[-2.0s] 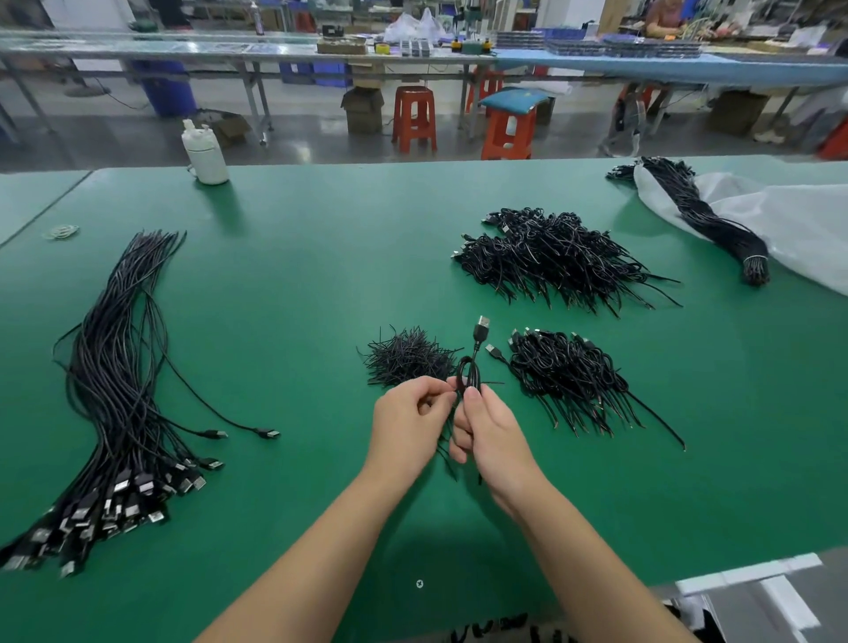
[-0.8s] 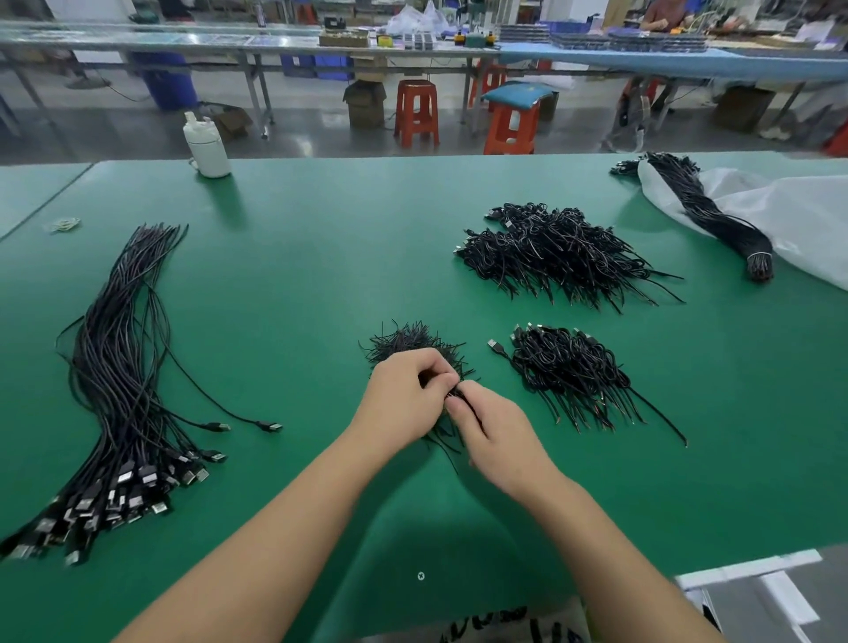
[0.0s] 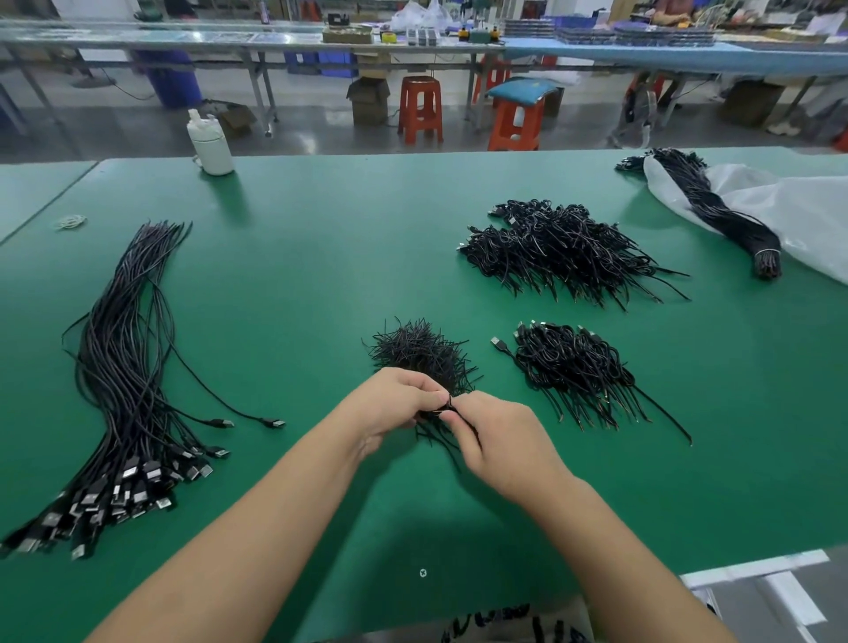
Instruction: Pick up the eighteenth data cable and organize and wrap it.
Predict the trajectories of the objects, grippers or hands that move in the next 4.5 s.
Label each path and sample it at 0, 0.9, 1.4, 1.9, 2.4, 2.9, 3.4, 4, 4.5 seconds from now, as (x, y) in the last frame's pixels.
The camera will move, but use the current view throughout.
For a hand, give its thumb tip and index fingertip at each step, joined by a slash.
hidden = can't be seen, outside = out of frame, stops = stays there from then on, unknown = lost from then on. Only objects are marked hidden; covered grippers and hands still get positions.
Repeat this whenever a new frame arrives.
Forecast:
black USB cable: (447, 404) (438, 441) (440, 402) (447, 372) (447, 386) (443, 369) (447, 388) (447, 386) (462, 388)
black twist tie: (448, 400) (441, 432) (430, 377) (436, 380) (433, 374) (434, 376) (434, 374) (445, 378) (454, 380)
left hand: (448, 398)/(449, 404) (437, 432)/(437, 434) (435, 390)/(427, 378) (435, 387)/(431, 389) (423, 373)/(421, 381) (421, 376)/(419, 381) (423, 374)/(425, 380) (411, 385)/(429, 389) (437, 382)/(438, 374)
right hand: (446, 412)/(458, 424) (433, 441)/(450, 441) (455, 395)/(436, 369) (443, 380)/(445, 360) (449, 380)/(432, 362) (443, 377)/(439, 391) (445, 382)/(432, 365) (449, 376)/(441, 398) (456, 373)/(448, 394)

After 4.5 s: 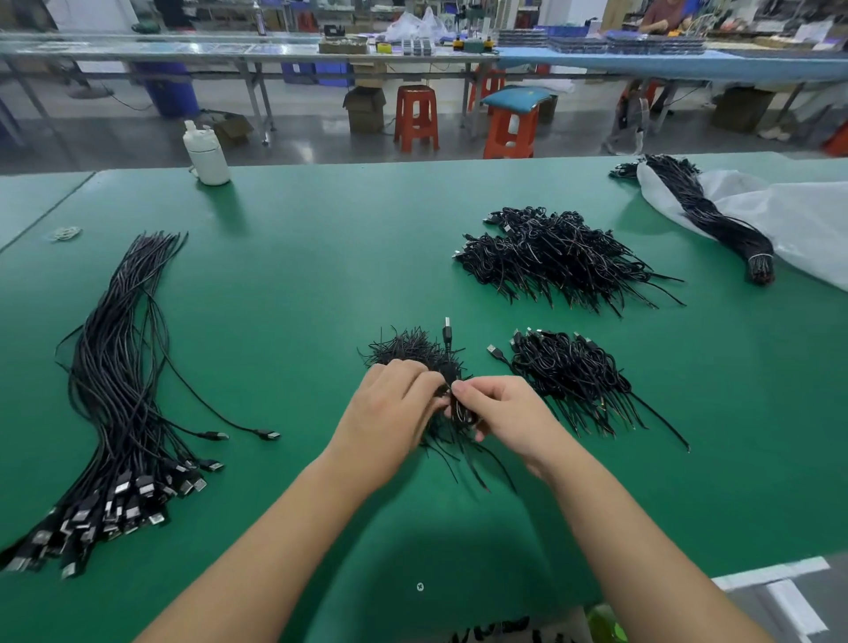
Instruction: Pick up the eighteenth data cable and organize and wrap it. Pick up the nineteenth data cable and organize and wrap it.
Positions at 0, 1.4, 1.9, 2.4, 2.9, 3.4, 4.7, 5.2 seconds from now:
black USB cable: (180, 377) (180, 377) (169, 374) (366, 431) (395, 440) (386, 416) (339, 420) (311, 344)
left hand: (432, 392)/(434, 384) (329, 436)/(334, 422) (254, 436)/(269, 419) (403, 371)/(409, 368) (406, 353)/(440, 358) (399, 367)/(441, 390) (388, 381)/(407, 423) (302, 303)/(336, 299)
right hand: (452, 383)/(443, 404) (484, 391)/(490, 399) (491, 400)/(490, 403) (457, 374)/(427, 384) (406, 384)/(401, 420) (382, 400)/(373, 436) (392, 378)/(399, 411) (380, 390)/(400, 423)

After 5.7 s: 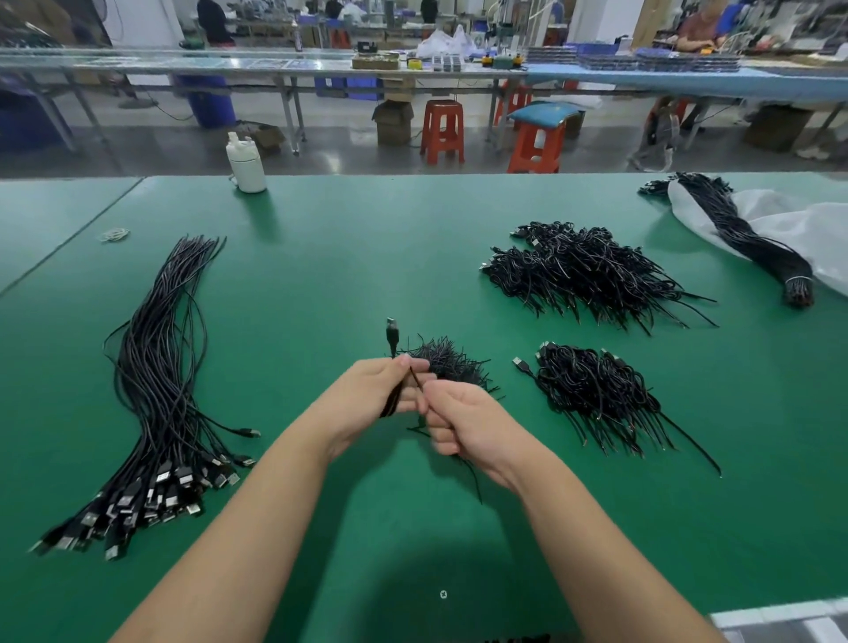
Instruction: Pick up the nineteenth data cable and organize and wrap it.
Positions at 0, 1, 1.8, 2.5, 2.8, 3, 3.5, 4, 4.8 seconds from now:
black USB cable: (395, 391) (432, 398) (450, 418) (458, 407) (445, 407) (443, 409) (458, 397) (546, 402) (506, 384)
black twist tie: hidden hidden hidden hidden hidden hidden hidden (519, 470) (484, 377)
left hand: (406, 357)/(430, 372) (451, 364)/(471, 397) (461, 393)/(479, 424) (441, 394)/(460, 420) (450, 393)/(451, 403) (453, 403)/(435, 420) (465, 393)/(465, 408) (505, 454)/(507, 442) (473, 378)/(484, 379)
right hand: (422, 384)/(425, 411) (414, 426)/(415, 393) (437, 445)/(441, 429) (457, 428)/(465, 426) (447, 422)/(459, 437) (444, 428)/(440, 428) (465, 410)/(469, 426) (543, 414)/(549, 444) (504, 395)/(505, 422)

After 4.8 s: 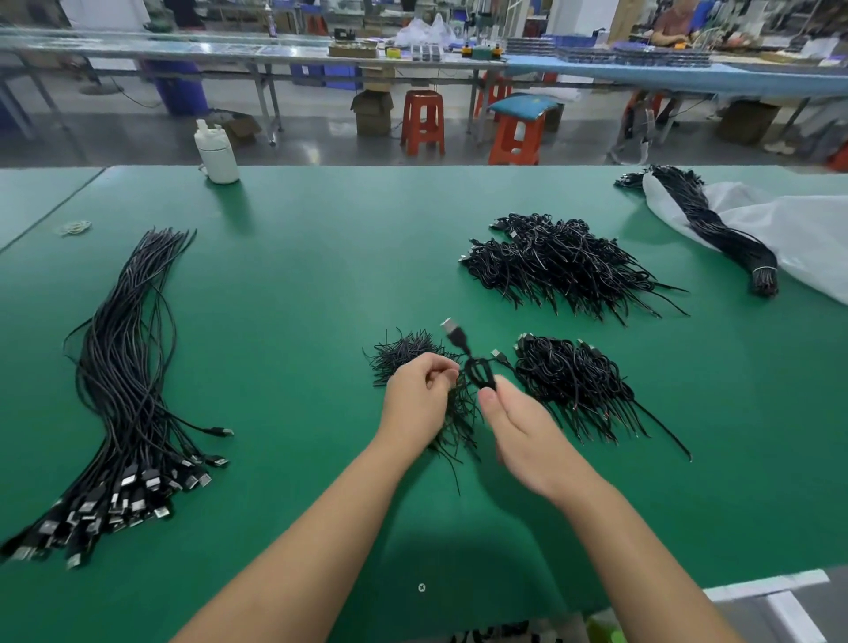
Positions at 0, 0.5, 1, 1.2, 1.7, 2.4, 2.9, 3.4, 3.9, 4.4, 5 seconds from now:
black USB cable: (481, 377) (463, 384) (456, 396) (455, 395) (444, 406) (433, 417) (434, 432) (428, 421) (422, 417) (430, 417) (433, 395)
black twist tie: (460, 370) (463, 394) (456, 397) (454, 398) (447, 401) (439, 406) (432, 407) (425, 409) (418, 410) (423, 408) (429, 387)
left hand: (449, 371)/(460, 372) (442, 400)/(452, 399) (448, 411)/(441, 408) (428, 403)/(437, 408) (436, 390)/(443, 398) (437, 400)/(428, 407) (433, 420)/(439, 425) (407, 414)/(404, 423) (419, 411)/(419, 411) (424, 411)/(421, 408) (421, 388)/(418, 390)
right hand: (479, 387)/(480, 415) (464, 385)/(461, 412) (448, 396)/(458, 415) (448, 396)/(451, 417) (437, 415)/(448, 427) (434, 414)/(441, 420) (432, 424)/(446, 434) (438, 429)/(441, 402) (435, 412)/(421, 387) (440, 404)/(425, 380) (435, 388)/(429, 412)

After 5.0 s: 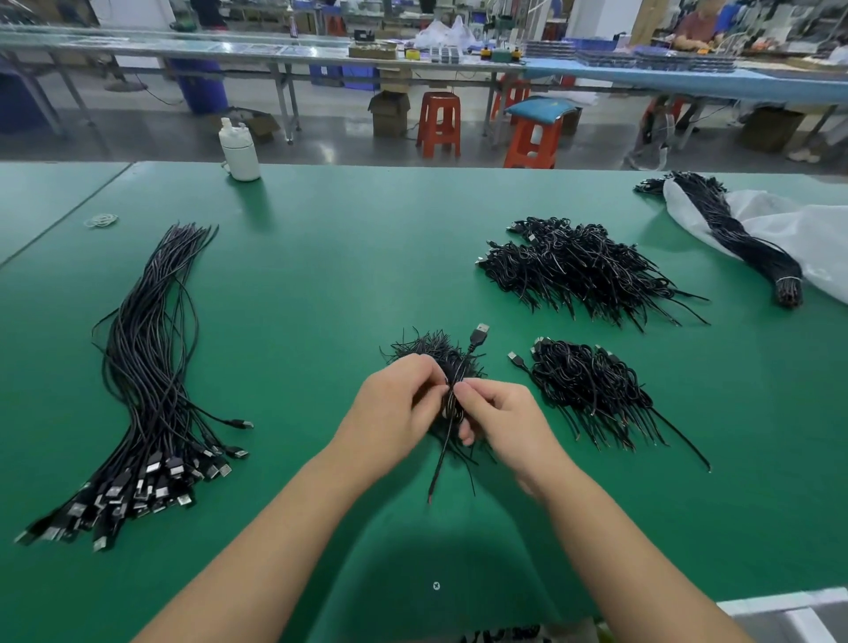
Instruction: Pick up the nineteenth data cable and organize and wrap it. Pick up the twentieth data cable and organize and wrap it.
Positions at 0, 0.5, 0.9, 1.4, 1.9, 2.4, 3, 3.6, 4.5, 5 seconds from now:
black USB cable: (454, 395) (460, 398) (452, 391) (465, 413) (463, 397) (477, 395) (522, 375) stops
black USB cable: (200, 412) (200, 412) (200, 412) (200, 412) (200, 412) (200, 412) (200, 412) (200, 412) (190, 379) (379, 475)
black twist tie: (450, 387) (453, 391) (446, 399) (454, 398) (458, 392) (469, 388) hidden hidden hidden hidden
left hand: (443, 387)/(440, 390) (445, 392)/(443, 392) (439, 403)/(434, 404) (446, 404)/(447, 403) (451, 393)/(448, 397) (442, 398)/(453, 382) (350, 398)/(343, 382) (342, 406)/(346, 393) (237, 402)/(248, 402) (444, 391)/(440, 385)
right hand: (456, 388)/(449, 412) (463, 386)/(451, 376) (455, 398)/(452, 391) (460, 394)/(449, 391) (460, 386)/(469, 419) (475, 384)/(477, 409) (521, 381)/(541, 390) (506, 420)/(500, 413) (504, 435)/(499, 427) (500, 401)/(485, 402)

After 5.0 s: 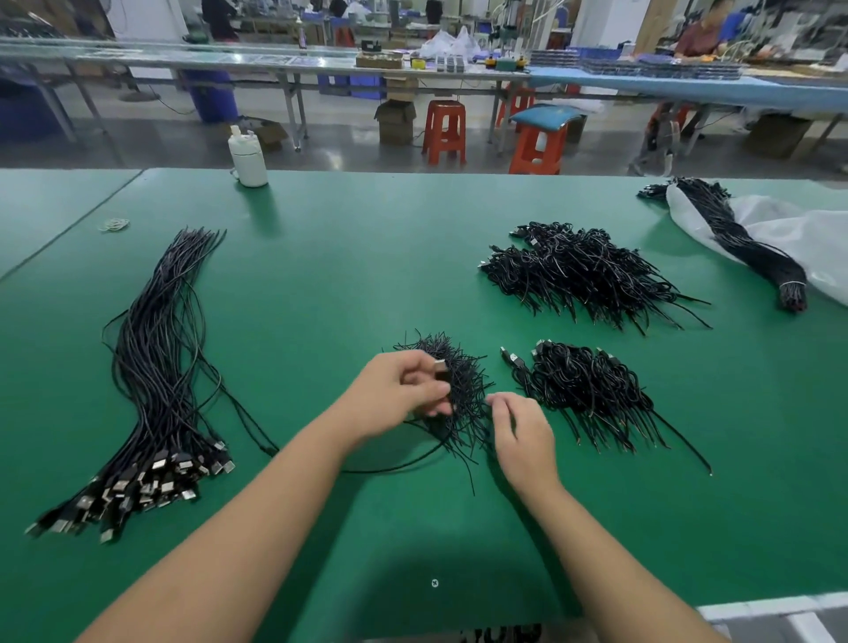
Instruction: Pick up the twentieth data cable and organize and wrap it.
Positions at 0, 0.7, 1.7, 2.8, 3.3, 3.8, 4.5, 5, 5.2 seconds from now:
black USB cable: (378, 471) (386, 463) (395, 369) (399, 395) (397, 369) (416, 382) (436, 402) (448, 392) (443, 392)
left hand: (443, 390)/(439, 384) (440, 345)/(471, 351) (387, 322)/(422, 329) (410, 378)/(421, 415) (392, 333)/(421, 341) (417, 342)/(432, 360) (457, 373)/(459, 402) (436, 371)/(432, 390) (454, 378)/(447, 391)
right hand: (500, 401)/(485, 402) (440, 362)/(435, 390) (405, 380)/(403, 408) (457, 366)/(459, 393) (417, 415)/(408, 441) (406, 416)/(416, 367) (416, 426)/(416, 406) (437, 406)/(446, 408) (442, 408)/(444, 416)

